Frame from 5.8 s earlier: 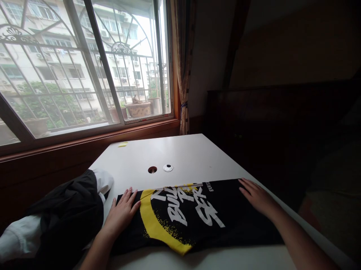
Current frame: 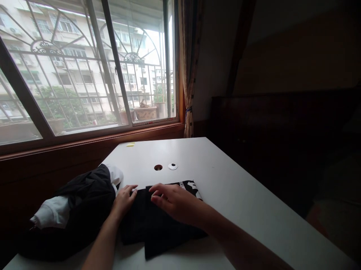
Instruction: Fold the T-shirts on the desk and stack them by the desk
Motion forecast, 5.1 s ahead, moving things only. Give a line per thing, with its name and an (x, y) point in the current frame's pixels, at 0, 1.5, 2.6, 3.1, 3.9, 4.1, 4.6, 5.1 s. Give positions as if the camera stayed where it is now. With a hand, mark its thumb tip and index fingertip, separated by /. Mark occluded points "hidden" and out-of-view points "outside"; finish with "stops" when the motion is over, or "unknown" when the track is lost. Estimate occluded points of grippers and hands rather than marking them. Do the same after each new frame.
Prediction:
black T-shirt with yellow and white print: (166, 221) (182, 214) (181, 213) (181, 214) (179, 216) (179, 216) (173, 213) (172, 219)
left hand: (136, 189)/(138, 186) (158, 199)/(162, 190) (153, 198)/(160, 193) (156, 197)/(160, 193) (158, 201)/(165, 196) (156, 195)/(162, 192) (137, 189)/(144, 188) (139, 192)/(145, 191)
right hand: (155, 197)/(152, 190) (192, 264)/(181, 235) (193, 218)/(193, 219) (186, 255)/(181, 246) (187, 211)/(183, 210) (187, 211)/(183, 209) (159, 228)/(155, 222) (156, 263)/(150, 258)

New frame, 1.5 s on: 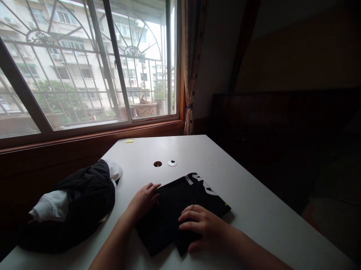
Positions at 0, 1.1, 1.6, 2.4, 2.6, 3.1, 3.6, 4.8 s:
black T-shirt with yellow and white print: (180, 210) (180, 209) (180, 209) (178, 211) (178, 211) (172, 209) (170, 214) (171, 217)
left hand: (157, 195)/(161, 186) (153, 194)/(159, 189) (155, 193)/(159, 189) (157, 197)/(165, 192) (155, 191)/(161, 188) (137, 185)/(143, 183) (138, 187)/(144, 187) (163, 204)/(166, 190)
right hand: (190, 257)/(180, 229) (192, 214)/(191, 214) (184, 249)/(180, 240) (186, 207)/(182, 205) (186, 207)/(182, 205) (158, 223)/(154, 217) (155, 257)/(149, 252) outside/(144, 243)

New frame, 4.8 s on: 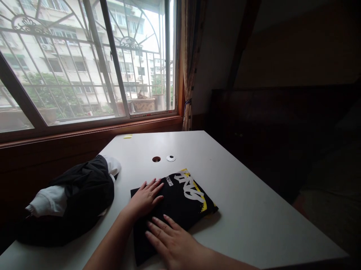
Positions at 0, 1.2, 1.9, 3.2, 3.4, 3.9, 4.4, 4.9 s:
black T-shirt with yellow and white print: (171, 208) (171, 208) (171, 208) (171, 208) (169, 210) (170, 208) (177, 205) (185, 198)
left hand: (162, 197)/(165, 184) (163, 198)/(164, 184) (163, 198)/(164, 184) (159, 195)/(161, 184) (159, 196)/(161, 184) (158, 195)/(160, 184) (154, 190)/(155, 177) (158, 192)/(159, 184)
right hand: outside/(144, 235) (175, 186)/(173, 174) (179, 181)/(176, 171) (200, 208)/(193, 191) (204, 214)/(197, 204) (208, 207)/(203, 202) (208, 190)/(205, 190) (202, 184)/(201, 176)

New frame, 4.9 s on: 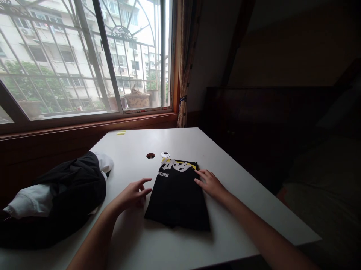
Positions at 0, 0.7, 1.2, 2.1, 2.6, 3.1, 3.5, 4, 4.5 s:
black T-shirt with yellow and white print: (178, 194) (169, 214) stops
left hand: (151, 189)/(152, 181) (141, 179)/(142, 174) (144, 183)/(146, 176) (155, 189)/(157, 176) (153, 188)/(152, 176) (144, 183)/(144, 173) (136, 180)/(136, 172) (145, 183)/(144, 172) (147, 186)/(150, 174)
right hand: (196, 179)/(194, 171) (182, 177)/(181, 177) (180, 172)/(178, 170) (172, 180)/(166, 175) (172, 181)/(170, 170) (177, 176)/(175, 168) stops

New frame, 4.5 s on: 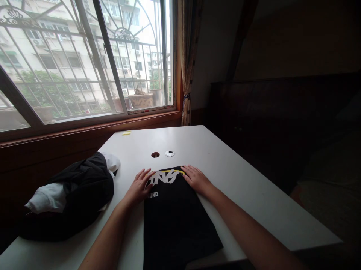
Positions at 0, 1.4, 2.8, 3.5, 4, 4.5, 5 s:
black T-shirt with yellow and white print: (176, 213) (176, 213) (176, 213) (176, 213) (184, 189) (193, 186) (201, 182)
left hand: (152, 184)/(155, 172) (147, 180)/(147, 171) (148, 180)/(150, 172) stops
right hand: (183, 175)/(181, 168) (183, 175)/(181, 168) (191, 168)/(187, 163) (193, 167)/(190, 166) (193, 167)/(190, 166) (203, 163)/(197, 161) (189, 176)/(183, 167)

